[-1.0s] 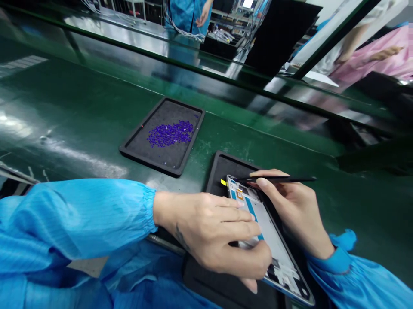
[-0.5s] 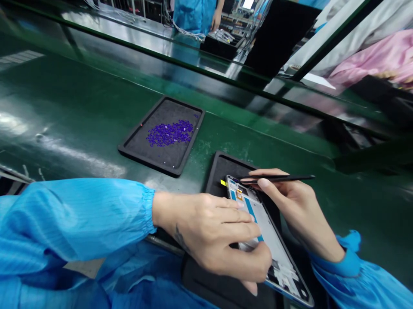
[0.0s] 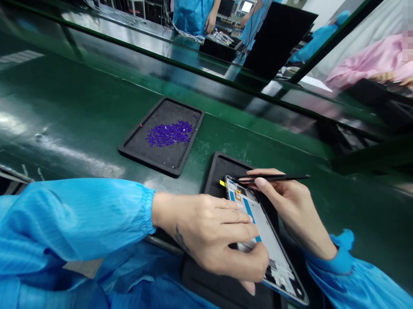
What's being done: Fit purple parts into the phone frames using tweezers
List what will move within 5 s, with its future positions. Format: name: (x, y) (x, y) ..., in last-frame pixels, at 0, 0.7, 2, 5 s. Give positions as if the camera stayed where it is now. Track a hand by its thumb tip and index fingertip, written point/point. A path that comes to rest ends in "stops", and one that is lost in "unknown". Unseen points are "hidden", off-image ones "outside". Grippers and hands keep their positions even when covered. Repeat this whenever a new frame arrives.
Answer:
black tweezers: (272, 179) (272, 178) (272, 180) (342, 179)
black foam tray: (240, 236) (240, 236) (240, 236) (155, 71)
silver phone frame with blue strips: (263, 239) (264, 238) (263, 238) (178, 57)
left hand: outside/(257, 247) outside/(256, 246) outside/(256, 245) (126, 85)/(129, 71)
right hand: (255, 176)/(246, 179) (254, 176)/(245, 179) (254, 178)/(245, 179) (332, 169)/(317, 162)

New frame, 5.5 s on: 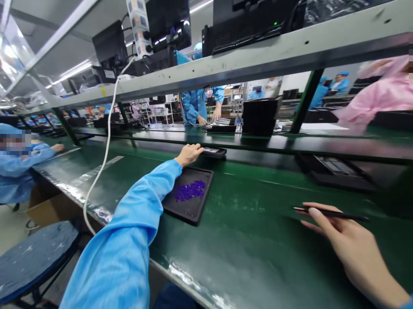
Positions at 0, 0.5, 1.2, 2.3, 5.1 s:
black tweezers: (330, 213) (326, 214) (324, 214) (273, 252) (288, 212)
black foam tray: (212, 153) (214, 155) (148, 171) (142, 174) (142, 174)
silver phone frame with blue strips: (212, 150) (214, 153) (150, 167) (145, 172) (145, 172)
black foam tray with gray tape: (334, 171) (334, 171) (334, 171) (319, 178) (264, 298)
silver phone frame with blue strips: (336, 167) (336, 167) (336, 167) (325, 173) (261, 292)
left hand: (200, 158)/(200, 152) (204, 163)/(207, 157) (127, 180)/(133, 178) (298, 188)/(298, 181) (200, 197)/(198, 199)
right hand: (307, 206)/(304, 206) (303, 207)/(301, 206) (303, 207)/(298, 206) (268, 254)/(260, 245) (270, 209)/(269, 208)

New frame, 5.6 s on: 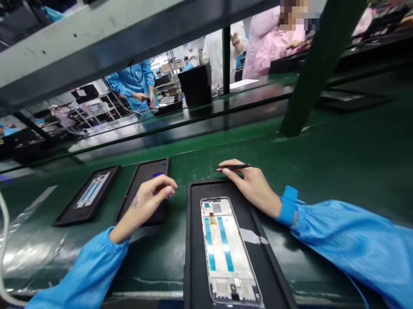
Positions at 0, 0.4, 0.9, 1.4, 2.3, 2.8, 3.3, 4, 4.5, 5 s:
black tweezers: (234, 167) (243, 171) (232, 178) (228, 181) (231, 177) (224, 178) (223, 182) stops
silver phone frame with blue strips: (228, 251) (228, 251) (228, 251) (228, 251) (228, 251) (228, 251) (226, 240) stops
tiny purple part: (175, 190) (202, 188) (202, 190) (202, 193) (204, 191) hidden hidden hidden hidden hidden
left hand: (174, 186)/(174, 188) (202, 186)/(204, 188) (201, 186)/(204, 189) (205, 189)/(204, 193) (203, 186)/(205, 190) (220, 299)/(245, 271) (227, 294)/(232, 275) outside/(229, 255) outside/(229, 255) outside/(228, 255)
right hand: (224, 168)/(218, 167) (226, 171)/(219, 171) (217, 180)/(212, 183) (214, 184)/(210, 189) (217, 179)/(215, 184) (213, 181)/(214, 183) (213, 187)/(213, 189) stops

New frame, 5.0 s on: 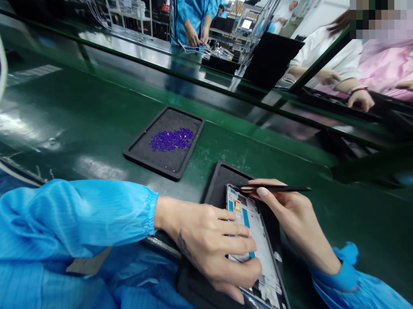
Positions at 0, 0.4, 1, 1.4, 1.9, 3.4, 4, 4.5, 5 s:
black tweezers: (272, 188) (272, 187) (271, 189) (272, 190) (284, 187) (310, 179) (300, 177) (297, 180) (283, 183)
black foam tray with gray tape: (236, 240) (236, 240) (236, 240) (236, 240) (236, 240) (156, 98) (146, 86) (204, 98) (198, 96)
silver phone frame with blue strips: (254, 245) (254, 246) (255, 246) (255, 246) (243, 236) (162, 96) (151, 84) (208, 95) (202, 94)
left hand: outside/(253, 261) outside/(253, 262) outside/(253, 262) outside/(254, 262) (227, 286)/(241, 259) (134, 78)/(134, 81) (132, 68)/(132, 73) (207, 79)/(203, 83) unknown
right hand: (257, 186)/(247, 186) (257, 185)/(247, 184) (256, 186)/(246, 187) (255, 187)/(246, 186) (267, 181)/(256, 179) (296, 173)/(283, 163) (288, 171)/(274, 163) (293, 173)/(273, 166) (277, 178)/(262, 172)

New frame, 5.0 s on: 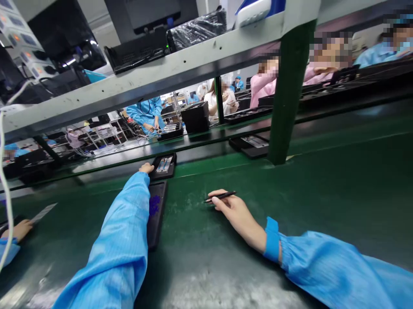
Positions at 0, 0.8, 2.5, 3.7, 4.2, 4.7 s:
black foam tray with gray tape: (157, 165) (147, 168) stops
silver phone frame with blue strips: (144, 168) (107, 186) stops
black foam tray: (252, 145) (245, 153) (208, 246) (215, 278) stops
silver phone frame with blue strips: (254, 141) (246, 149) (210, 245) (209, 267) stops
right hand: (212, 196)/(207, 197) (203, 267)/(204, 275) unknown

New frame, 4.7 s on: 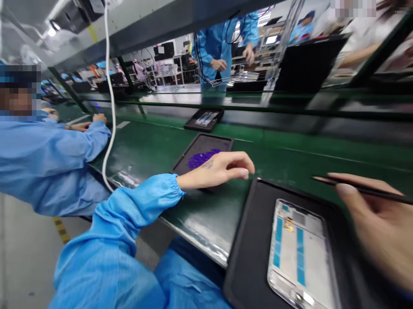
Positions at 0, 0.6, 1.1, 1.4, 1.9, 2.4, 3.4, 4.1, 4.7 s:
black tweezers: hidden (362, 222) (357, 216) (359, 218) (349, 216) (327, 211) (331, 212) (343, 216) (343, 216)
tiny purple part: (250, 174) (281, 203) (276, 199) (276, 200) (279, 208) hidden hidden (277, 207) (277, 207)
left hand: (252, 174)/(248, 174) (286, 199)/(281, 206) (289, 194)/(274, 204) (286, 194)/(276, 205) (277, 207)/(279, 212) (269, 206)/(281, 209) (273, 210)/(283, 214) (281, 209)/(279, 205) (281, 209)/(281, 207)

